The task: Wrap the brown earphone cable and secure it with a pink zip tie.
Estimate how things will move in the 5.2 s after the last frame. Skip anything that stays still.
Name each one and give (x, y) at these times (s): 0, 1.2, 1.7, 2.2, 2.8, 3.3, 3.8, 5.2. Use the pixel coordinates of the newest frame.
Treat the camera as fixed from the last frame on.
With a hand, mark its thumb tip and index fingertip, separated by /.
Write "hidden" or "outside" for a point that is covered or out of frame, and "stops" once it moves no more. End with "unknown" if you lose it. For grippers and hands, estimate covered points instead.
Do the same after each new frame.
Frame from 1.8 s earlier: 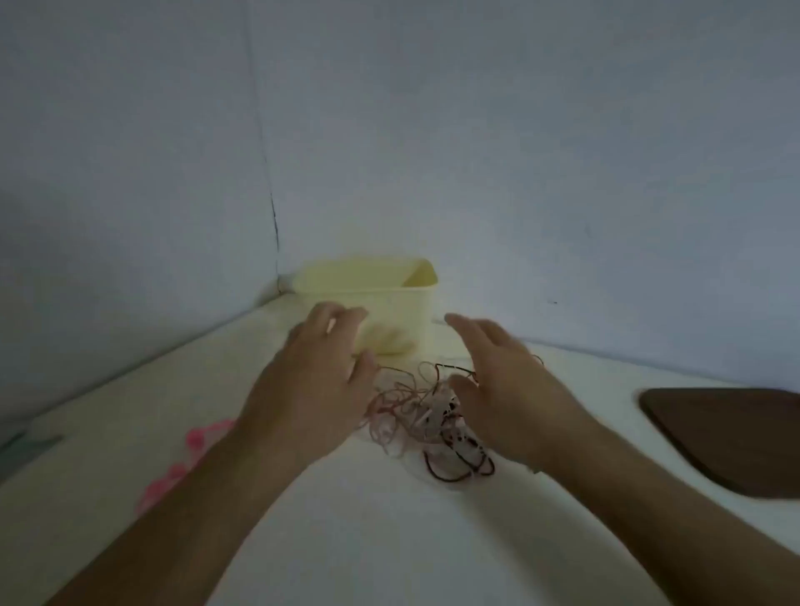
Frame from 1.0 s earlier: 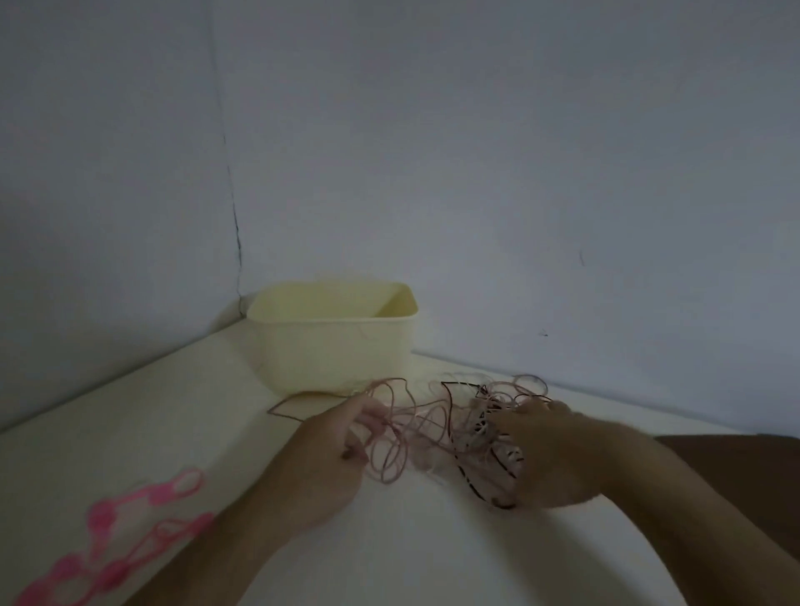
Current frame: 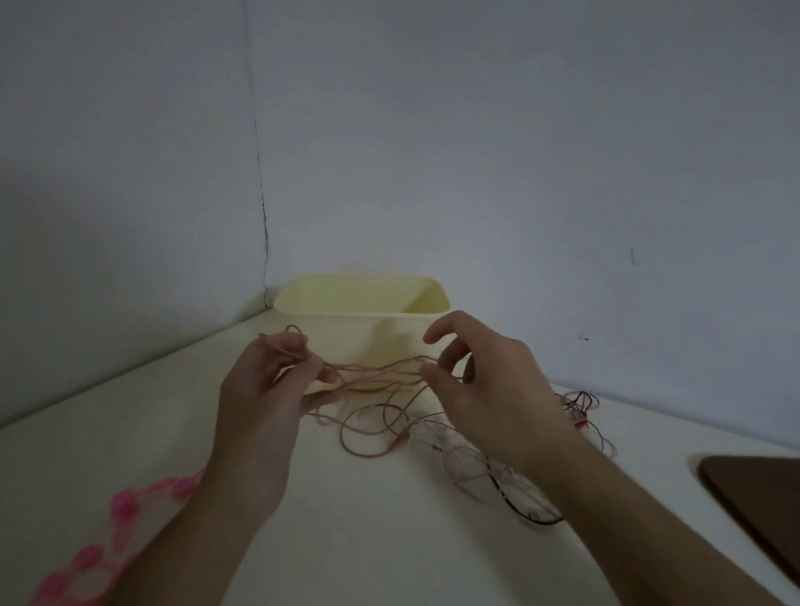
brown earphone cable: (369, 394) (341, 415) (371, 436) (396, 408) (426, 336) (443, 344) (369, 424) (516, 338)
left hand: (316, 363)/(308, 349) (262, 349)/(260, 370) (361, 401)/(370, 380) (357, 398)/(358, 400) (294, 366)/(311, 367) (267, 372)/(277, 361) (298, 381)/(320, 369) (375, 408)/(373, 413)
right hand: (425, 363)/(426, 345) (713, 282)/(707, 301) (426, 398)/(410, 366) (526, 289)/(518, 316) (696, 239)/(703, 279) outside (653, 323)/(647, 294) (724, 222)/(736, 202)

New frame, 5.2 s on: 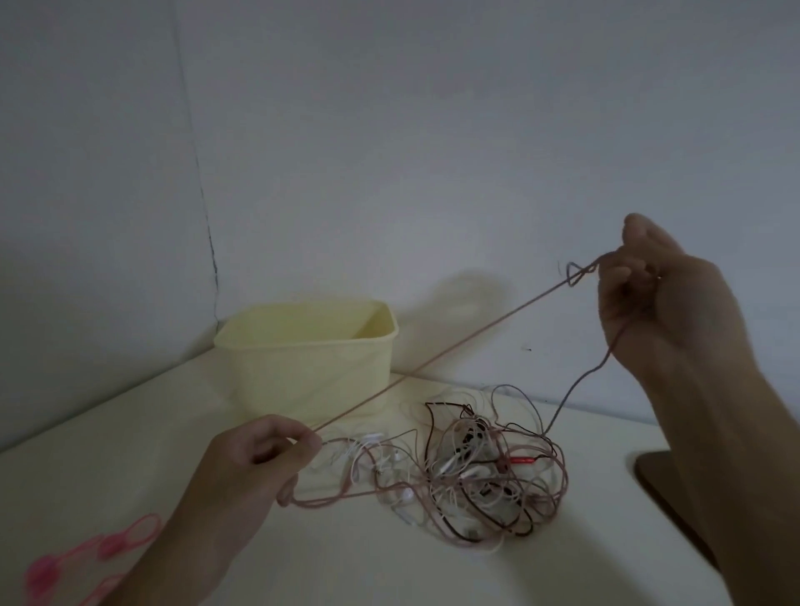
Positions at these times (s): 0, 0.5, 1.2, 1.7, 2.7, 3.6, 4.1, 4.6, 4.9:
brown earphone cable: (438, 360) (442, 342) (449, 329) (442, 330) (371, 361) (336, 402) (305, 286) (294, 336) (216, 490)
left hand: (316, 439)/(313, 444) (285, 436)/(296, 450) (286, 433)/(296, 448) (276, 428)/(291, 446) (325, 426)/(305, 450) (290, 331)/(315, 375) (142, 238)/(200, 264) (116, 199)/(172, 213) (206, 338)/(228, 350)
right hand: (617, 239)/(624, 221) (611, 262)/(620, 221) (597, 256)/(612, 207) (594, 263)/(616, 205) (457, 307)/(452, 328) (436, 359)/(428, 314) (502, 262)/(479, 293) (554, 174)/(550, 192) (473, 397)/(438, 386)

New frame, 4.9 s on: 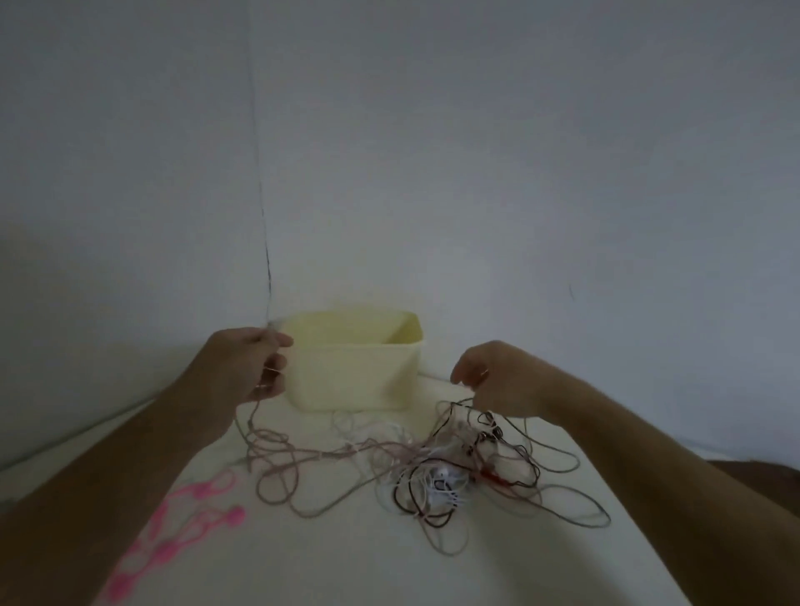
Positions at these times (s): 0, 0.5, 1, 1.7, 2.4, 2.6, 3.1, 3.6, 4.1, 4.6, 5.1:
brown earphone cable: (281, 456) (295, 497) (358, 338) (336, 483) (320, 407) (311, 414) (327, 450) (320, 425) (319, 420) (324, 412) (312, 412)
left hand: (277, 340)/(292, 350) (385, 416)/(402, 423) (287, 361)/(294, 382) (376, 399)/(377, 424) (331, 374)/(340, 346) (322, 397)/(328, 358) (341, 416)/(353, 432) (311, 390)/(331, 370) (318, 397)/(326, 368) (324, 405)/(330, 371) (310, 400)/(310, 369)
right hand: (484, 399)/(456, 388) (378, 445)/(360, 412) (509, 300)/(499, 322) (384, 433)/(354, 403) (334, 395)/(339, 420) (330, 414)/(330, 429) (348, 391)/(363, 403) (342, 420)/(340, 440) (325, 425)/(338, 448) (326, 423)/(336, 439) (314, 453)/(325, 469)

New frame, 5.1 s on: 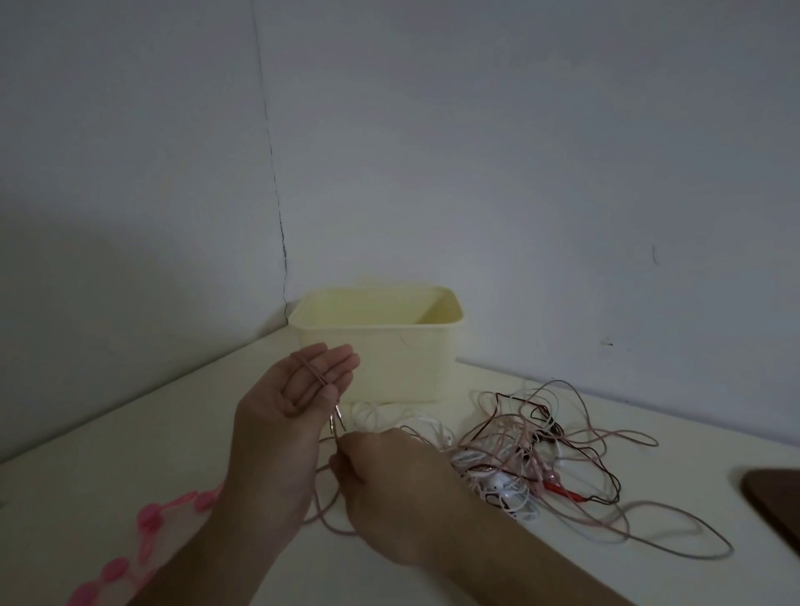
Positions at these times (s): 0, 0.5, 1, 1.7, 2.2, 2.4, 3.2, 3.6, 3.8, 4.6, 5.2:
brown earphone cable: (332, 406) (355, 452) (365, 433) (349, 448) (360, 438) (355, 420) (361, 422) (350, 437) (366, 437) (355, 413) (357, 410)
left hand: (329, 391)/(328, 353) (370, 431)/(392, 403) (360, 386)/(381, 384) (372, 417)/(375, 396) (374, 403)/(387, 437) (352, 382)/(371, 377) (362, 392)/(385, 389) (356, 370)/(388, 407) (370, 389)/(399, 430) (343, 375)/(379, 388) (344, 374)/(382, 380)
right hand: (336, 458)/(350, 478) (366, 409)/(373, 418) (397, 384)/(402, 410) (359, 414)/(373, 433) (384, 394)/(409, 396) (389, 404)/(391, 429) (394, 397)/(397, 424) (364, 409)/(378, 426) (394, 373)/(408, 395) (391, 398)/(395, 421) (394, 395)/(404, 427)

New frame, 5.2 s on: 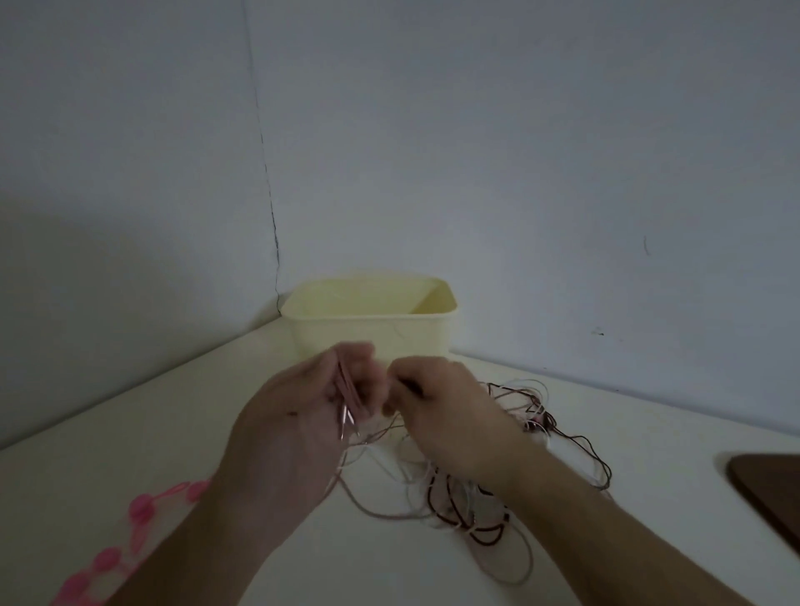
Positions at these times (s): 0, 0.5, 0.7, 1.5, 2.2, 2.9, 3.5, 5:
brown earphone cable: (350, 397) (354, 433) (350, 391) (343, 391) (353, 402) (349, 415) (362, 440) (323, 379)
left hand: (337, 362)/(375, 367) (370, 376)/(379, 450) (334, 360)/(370, 360) (334, 356)/(367, 361) (342, 358)/(369, 411) (348, 359)/(381, 429) (366, 368)/(396, 446) (350, 342)/(364, 346)
right hand: (387, 383)/(397, 414) (379, 376)/(410, 393) (385, 391)/(393, 420) (385, 395)/(385, 418) (383, 372)/(397, 400) (398, 356)/(399, 384) (376, 394)/(395, 404) (354, 433)/(359, 470)

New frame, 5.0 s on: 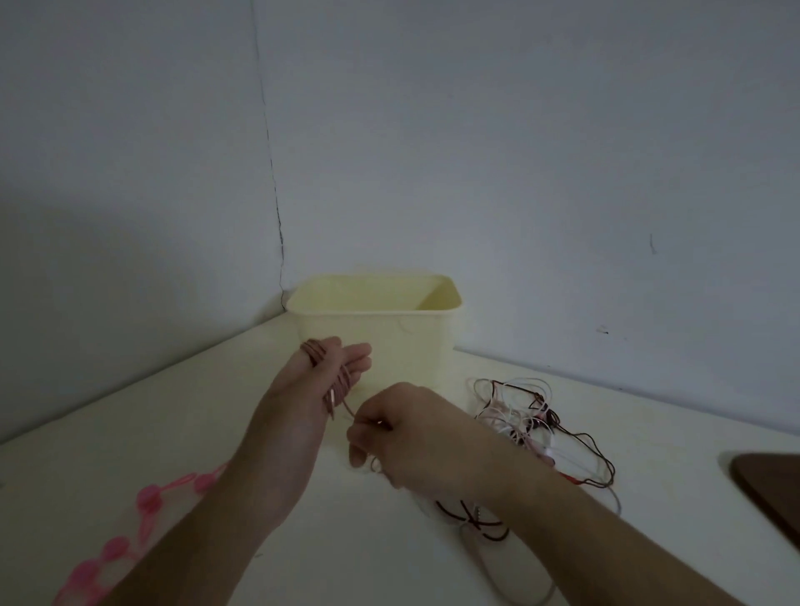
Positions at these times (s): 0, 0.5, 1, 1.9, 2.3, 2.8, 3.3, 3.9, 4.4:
brown earphone cable: (330, 372) (350, 387) (374, 414) (329, 370) (366, 398) (361, 399) (342, 410) (347, 421) (346, 434)
tangle of white, black and red cables: (519, 437) (519, 437) (519, 437) (519, 437) (519, 437) (455, 462) (465, 480) stops
left hand: (358, 335)/(371, 340) (368, 345)/(385, 363) (379, 368)/(391, 414) (321, 343)/(347, 336) (370, 380)/(380, 403) (363, 384)/(364, 417) (360, 374)/(355, 409) (371, 381)/(365, 414) (375, 380)/(375, 417)
right hand: (360, 426)/(364, 463) (389, 372)/(397, 400) (384, 407)/(380, 426) (415, 409)/(405, 429) (384, 416)/(385, 433) (419, 372)/(404, 380) (458, 412)/(445, 376) (374, 395)/(362, 399) (386, 413)/(375, 416)

